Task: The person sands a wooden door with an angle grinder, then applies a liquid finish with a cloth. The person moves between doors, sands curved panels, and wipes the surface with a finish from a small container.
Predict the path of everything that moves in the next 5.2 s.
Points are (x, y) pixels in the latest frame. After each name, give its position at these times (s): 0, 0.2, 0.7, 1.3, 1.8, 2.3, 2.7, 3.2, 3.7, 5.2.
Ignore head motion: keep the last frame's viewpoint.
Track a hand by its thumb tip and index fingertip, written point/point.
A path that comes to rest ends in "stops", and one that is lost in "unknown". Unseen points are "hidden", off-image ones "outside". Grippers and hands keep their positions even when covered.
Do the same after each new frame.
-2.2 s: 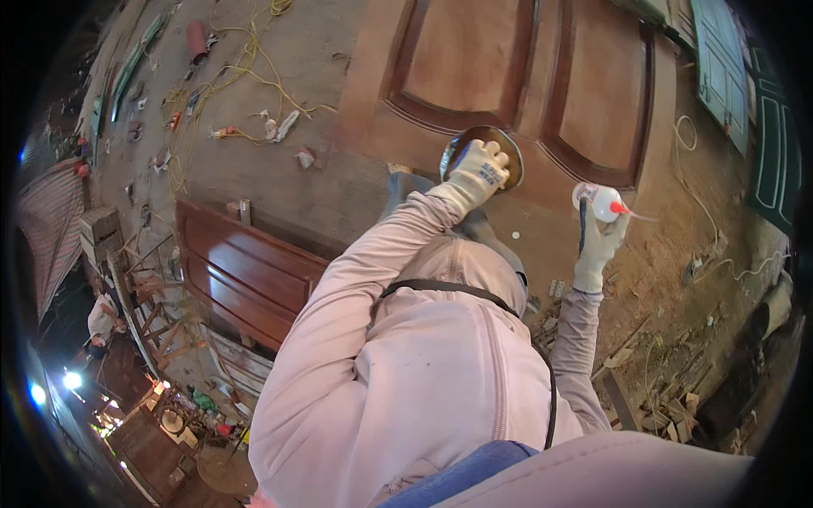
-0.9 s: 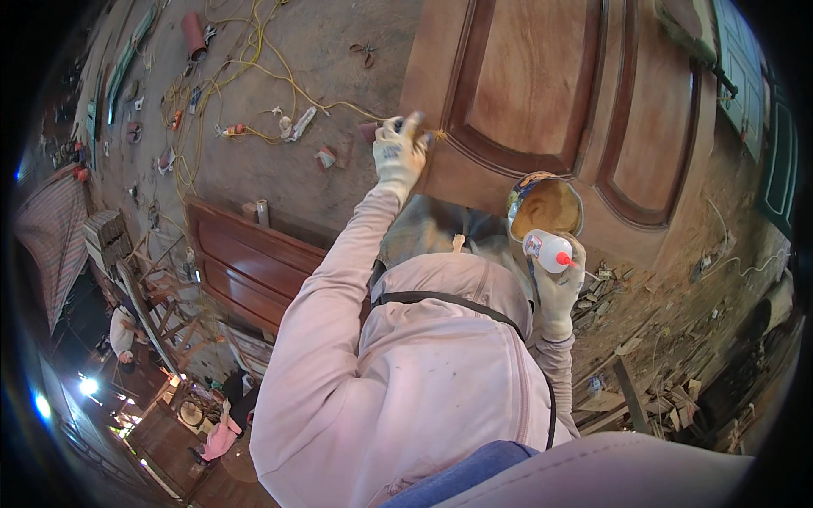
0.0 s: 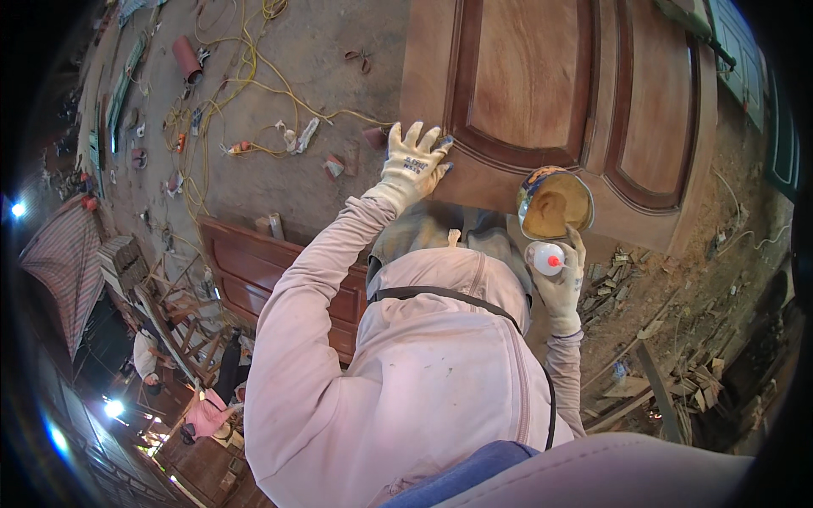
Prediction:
white glue bottle with red nozzle: (546, 258) (550, 258) (581, 263) (586, 267) (576, 264) (576, 263) (579, 268) (568, 269) (560, 266) (535, 157)
cut metal tin of sawdust filler: (556, 204) (556, 204) (556, 204) (556, 204) (556, 204) (556, 204) (556, 204) (556, 204) (556, 204) (547, 105)
left hand: (443, 164)/(443, 137) (435, 154)/(439, 129) (547, 218)/(551, 210) (457, 151)/(451, 146) (446, 157)/(439, 141) (448, 176)/(437, 148) (445, 176)/(431, 143) (446, 209)/(444, 170) (455, 205)/(457, 167) (442, 193)/(449, 171)
right hand: (531, 263)/(555, 243) (535, 263)/(560, 244) (565, 265)/(593, 252) (571, 269)/(596, 256) (561, 268)/(586, 253) (561, 267)/(587, 250) (565, 271)/(590, 256) (554, 276)/(578, 259) (544, 273)/(569, 255) (524, 167)/(543, 142)

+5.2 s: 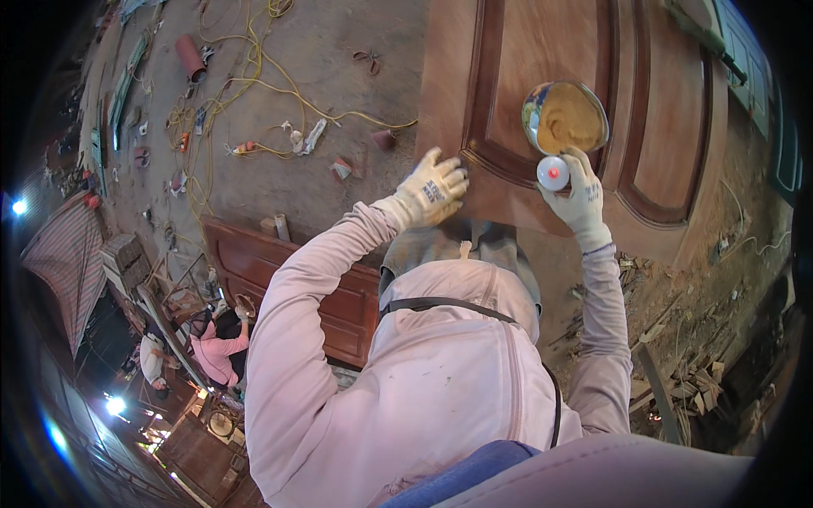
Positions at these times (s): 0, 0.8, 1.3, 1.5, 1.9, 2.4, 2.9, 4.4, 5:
white glue bottle with red nozzle: (553, 173) (609, 263) (606, 246) (600, 249) (596, 259) (584, 260) stops
left hand: (457, 204)/(465, 182) (547, 116)/(541, 112) (451, 141)/(441, 137) (463, 141)/(449, 139) (462, 136)/(433, 122) (462, 134)/(429, 121) (462, 145)/(430, 135) (442, 160)/(451, 131) (467, 179)/(466, 147)
right hand: (542, 182)/(561, 158) (595, 265)/(618, 252) (594, 252)/(617, 235) (587, 254)/(611, 237) (582, 263)/(605, 247) (570, 265)/(593, 249) (566, 258)/(589, 241) stops

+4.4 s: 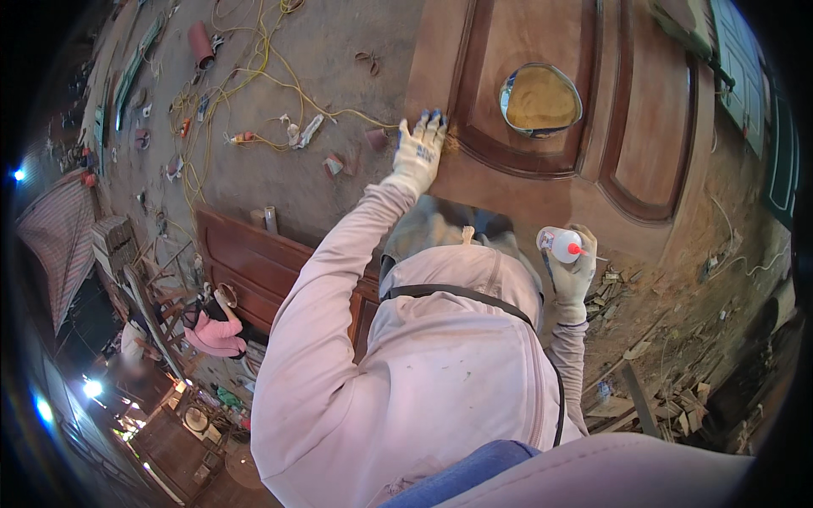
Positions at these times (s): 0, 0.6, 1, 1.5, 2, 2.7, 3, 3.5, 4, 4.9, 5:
left hand: (429, 150)/(439, 123) (451, 169)/(452, 138) (443, 161)/(447, 137) (453, 163)/(447, 130) (462, 168)/(451, 136) (454, 178)/(440, 146) (452, 154)/(436, 121) (470, 167)/(448, 139) (476, 167)/(444, 135) (461, 177)/(447, 144) (453, 162)/(442, 129)

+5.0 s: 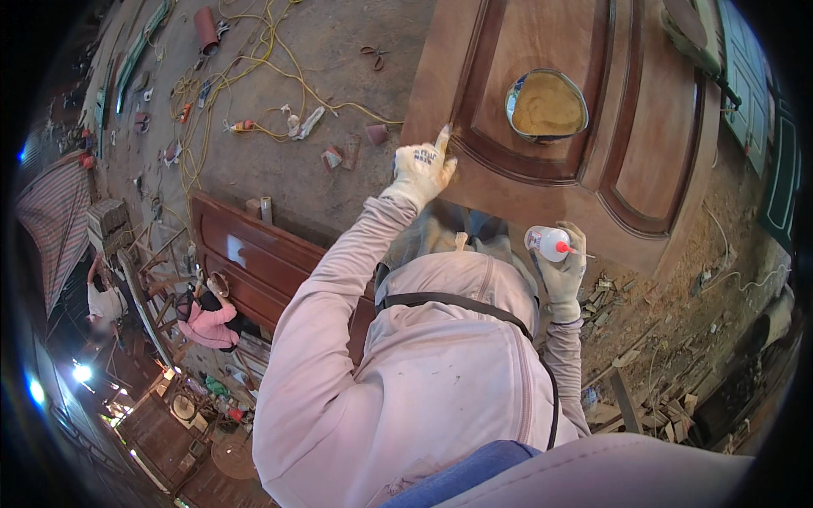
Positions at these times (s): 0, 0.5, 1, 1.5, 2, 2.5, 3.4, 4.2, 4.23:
white glue bottle with red nozzle: (549, 243) (546, 243) (550, 241) (545, 241) (546, 243) (562, 256) (562, 245) stops
left hand: (453, 162)/(444, 128) (470, 187)/(460, 148) (468, 178)/(450, 141) (467, 173)/(452, 139) (481, 187)/(472, 171) (530, 124)/(528, 123) (445, 135)/(416, 131) (441, 148)/(437, 115) (444, 146)/(441, 114)
right hand: (534, 249)/(558, 229) (531, 248)/(555, 228) (536, 246)/(559, 225) (529, 246)/(554, 226) (532, 248)/(557, 229) (549, 261)/(573, 242) (546, 250)/(571, 230) stops

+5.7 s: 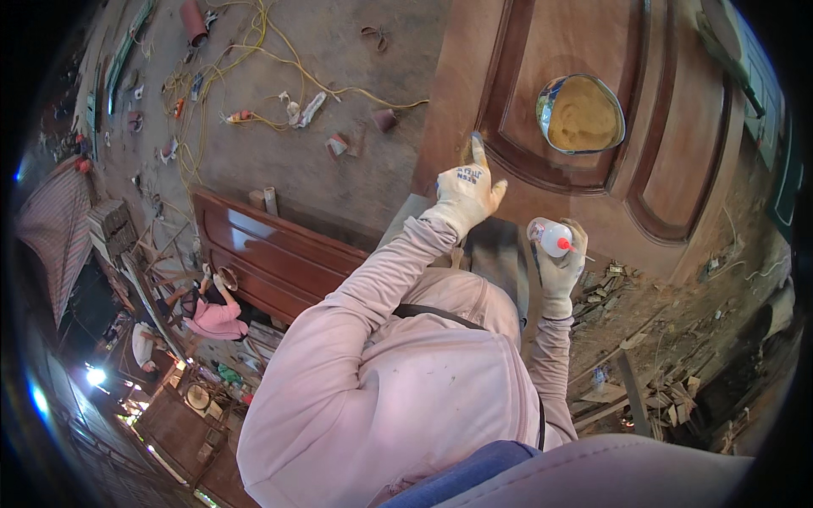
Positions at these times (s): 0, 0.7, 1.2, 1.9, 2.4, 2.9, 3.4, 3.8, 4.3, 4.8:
white glue bottle with red nozzle: (551, 237) (570, 232) (559, 224) (562, 221) (562, 215) (563, 215) (558, 207) (561, 205) (560, 204) (538, 197)
left hand: (503, 186)/(468, 140) (501, 183)/(463, 150) (503, 204)/(474, 162) (531, 206)/(506, 168) (526, 199)/(490, 162) (500, 177)/(470, 140) (507, 184)/(473, 147) (497, 172)/(471, 141) (508, 195)/(500, 165) (431, 161)/(414, 148)
right hand: (535, 241)/(562, 223) (555, 238)/(580, 216) (545, 231)/(568, 209) (545, 229)/(568, 205) (543, 223)/(565, 200) (543, 222)/(564, 198) (542, 219)/(560, 192) (545, 218)/(563, 188) (543, 217)/(563, 188) (527, 210)/(543, 180)

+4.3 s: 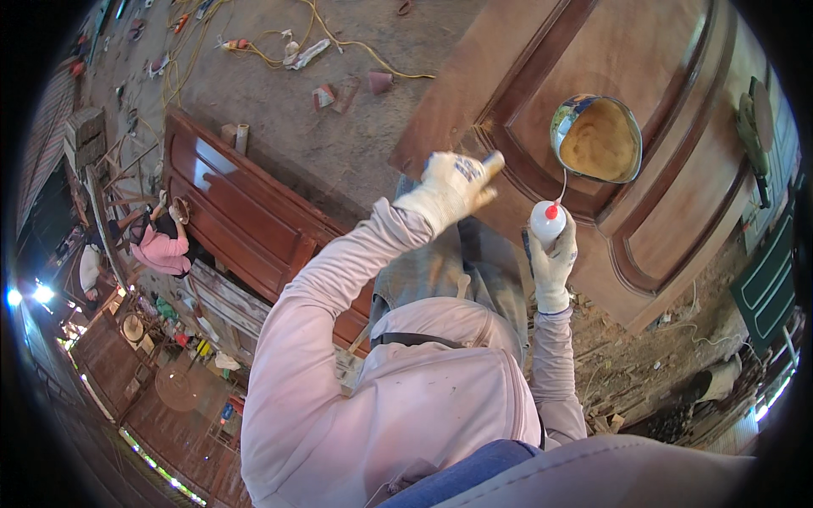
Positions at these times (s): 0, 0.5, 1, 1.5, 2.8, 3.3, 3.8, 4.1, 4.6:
white glue bottle with red nozzle: (546, 221) (525, 207) stops
left hand: (495, 197)/(495, 162) (423, 137)/(409, 118) (415, 125)/(400, 112) stops
right hand: (525, 229)/(553, 206) (511, 217)/(536, 191) (510, 210)/(535, 184) stops

